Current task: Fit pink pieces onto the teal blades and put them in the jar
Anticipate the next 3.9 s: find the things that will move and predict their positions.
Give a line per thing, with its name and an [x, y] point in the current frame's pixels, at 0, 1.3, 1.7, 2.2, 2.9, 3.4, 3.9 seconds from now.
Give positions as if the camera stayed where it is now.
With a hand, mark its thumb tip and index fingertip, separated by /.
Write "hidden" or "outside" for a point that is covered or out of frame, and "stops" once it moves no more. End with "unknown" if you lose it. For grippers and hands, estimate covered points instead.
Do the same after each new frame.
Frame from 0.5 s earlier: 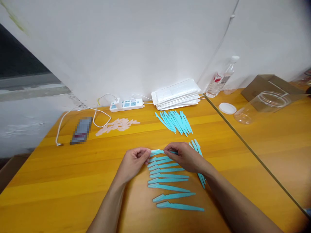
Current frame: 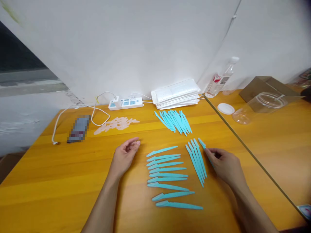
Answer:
teal blade: [207, 153] hidden hidden hidden [202, 160] stops
teal blade: [161, 120] [164, 130] [167, 147] [167, 147] [210, 159] [205, 161] [205, 161]
pink blade cap: hidden hidden [147, 146] [147, 146] [203, 144] [199, 148] [199, 148]
left hand: [140, 142]/[138, 139] [124, 134]/[125, 132] [143, 145]/[141, 144] [144, 147]/[141, 146] [132, 141]/[131, 138] [117, 134]/[116, 133] [128, 128]/[130, 129]
right hand: [206, 149]/[207, 153] [166, 130]/[164, 133] [169, 147]/[170, 151] [169, 147]/[170, 152] [208, 152]/[208, 155] [196, 139]/[197, 140] [171, 119]/[171, 120]

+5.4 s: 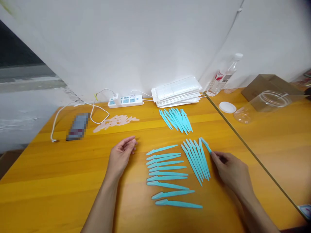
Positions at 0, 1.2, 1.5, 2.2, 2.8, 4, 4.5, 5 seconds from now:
teal blade: hidden [171, 117] [170, 143] [167, 148] [167, 150] [212, 162] [212, 161] [210, 158]
pink blade cap: hidden hidden [142, 140] [147, 145] [148, 150] [208, 146] [207, 146] [205, 146]
left hand: [136, 141]/[135, 138] [129, 126]/[131, 124] [138, 138]/[138, 136] [144, 146]/[143, 141] [145, 150]/[147, 154] [144, 145]/[143, 143] [121, 132]/[122, 130] [124, 129]/[126, 128]
right hand: [214, 152]/[214, 155] [171, 118]/[170, 120] [170, 141]/[169, 144] [168, 148]/[168, 153] [168, 151]/[168, 157] [211, 153]/[211, 154] [169, 123]/[171, 122] [168, 119]/[166, 121]

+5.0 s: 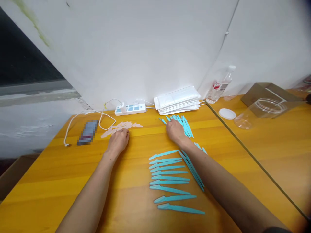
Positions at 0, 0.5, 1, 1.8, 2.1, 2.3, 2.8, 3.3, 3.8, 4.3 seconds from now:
teal blade: [171, 122] [168, 150] [166, 152] [212, 166] [209, 154] [209, 154] hidden hidden hidden hidden
pink blade cap: hidden [146, 147] [154, 151] [207, 150] stops
teal blade: hidden [169, 127] [169, 127] [169, 127] [169, 127] [167, 126] [174, 140] [170, 150] [169, 151] [172, 151]
pink blade cap: hidden hidden hidden hidden hidden hidden [143, 132] [149, 150] [152, 152] [161, 147]
left hand: [128, 134]/[130, 134] [142, 148]/[141, 146] [150, 151]/[149, 150] [140, 147]/[139, 143] [122, 136]/[122, 133] [126, 133]/[128, 129] [143, 135]/[144, 132] [145, 150]/[144, 147] [148, 152]/[148, 155] [154, 153]/[154, 151]
right hand: [170, 125]/[168, 127] [173, 150]/[176, 156] [170, 153]/[172, 158] [211, 156]/[211, 156] [171, 130]/[173, 129] [168, 128]/[169, 128] [175, 142]/[174, 146] [172, 153]/[172, 158] [172, 155]/[172, 160] [176, 152]/[177, 158]

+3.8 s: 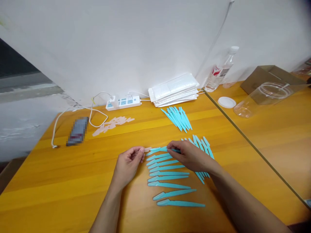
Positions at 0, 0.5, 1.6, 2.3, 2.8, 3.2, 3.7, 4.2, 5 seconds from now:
teal blade: [166, 149] [170, 148] hidden [213, 160] stops
pink blade cap: [148, 150] [157, 144] hidden hidden [208, 142] stops
teal blade: hidden hidden hidden [192, 123] [163, 147] [161, 147] [161, 147] [170, 146] [217, 166]
pink blade cap: hidden hidden hidden [134, 124] [138, 150] [143, 150] [145, 149] [161, 141] [215, 148]
left hand: [144, 149]/[145, 152] [150, 150]/[150, 148] [121, 137]/[120, 134] [136, 126]/[136, 124] [137, 147]/[135, 144] [139, 150]/[140, 147] [142, 149]/[142, 153] [145, 148]/[146, 145] [137, 148]/[138, 145]
right hand: [170, 150]/[170, 156] [175, 148]/[175, 153] [176, 120]/[178, 119] [180, 124]/[177, 125] [165, 146]/[160, 144] [165, 148]/[160, 146] [165, 149]/[161, 146] [178, 147]/[174, 143] [217, 147]/[218, 149]

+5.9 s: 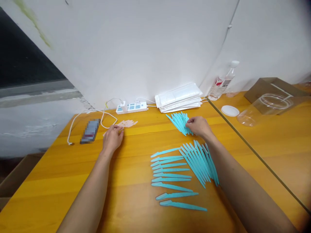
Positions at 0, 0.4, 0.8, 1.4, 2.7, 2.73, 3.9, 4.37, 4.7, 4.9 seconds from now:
teal blade: [188, 126] [177, 139] [169, 148] [168, 148] [223, 167] [222, 164] stops
pink blade cap: hidden [127, 131] [148, 144] [150, 148] [218, 150] stops
teal blade: hidden hidden hidden hidden hidden hidden [171, 144] [174, 141] [198, 129] [199, 133]
pink blade cap: hidden hidden hidden hidden hidden hidden [135, 135] [161, 137] [180, 138] [179, 134]
left hand: [123, 132]/[123, 130] [130, 135]/[130, 132] [145, 146]/[144, 144] [147, 149]/[148, 148] [137, 144]/[137, 140] [136, 143]/[136, 139] [136, 137]/[136, 138] [148, 147]/[150, 145] [175, 139]/[178, 138] [180, 139]/[180, 140]
right hand: [188, 125]/[187, 125] [179, 143]/[179, 144] [171, 150]/[173, 157] [170, 149]/[179, 158] [215, 147]/[218, 149] [211, 142]/[213, 144] [175, 146]/[171, 144] [176, 144]/[174, 142] [194, 129]/[196, 128] [193, 131]/[194, 129]

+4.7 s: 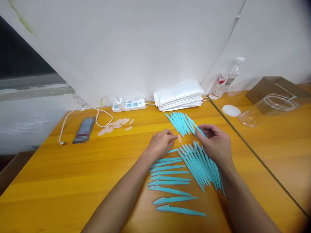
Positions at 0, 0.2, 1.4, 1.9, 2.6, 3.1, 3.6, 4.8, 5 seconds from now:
teal blade: [199, 130] [202, 135] [165, 151] [163, 151] [225, 173] hidden hidden [223, 170] hidden
pink blade cap: [180, 138] [179, 134] [152, 154] [153, 152] [218, 155] hidden hidden [216, 153] hidden
teal blade: hidden hidden hidden hidden hidden hidden [181, 128] [166, 154] [203, 147]
pink blade cap: [128, 128] [128, 128] [128, 128] [128, 128] [128, 128] [130, 130] [140, 144] [152, 153] [195, 136]
left hand: [174, 141]/[178, 139] [179, 140]/[180, 141] [149, 157]/[152, 156] [152, 159]/[154, 148] [138, 149]/[139, 143] [131, 131]/[132, 133] [139, 144]/[141, 140] [150, 153]/[153, 154] [140, 146]/[138, 139]
right hand: [195, 130]/[197, 129] [194, 132]/[195, 130] [171, 155]/[166, 154] [172, 153]/[168, 153] [223, 166]/[225, 168] [178, 125]/[181, 123] [178, 129]/[177, 129] [167, 155]/[166, 157] [205, 152]/[206, 153]

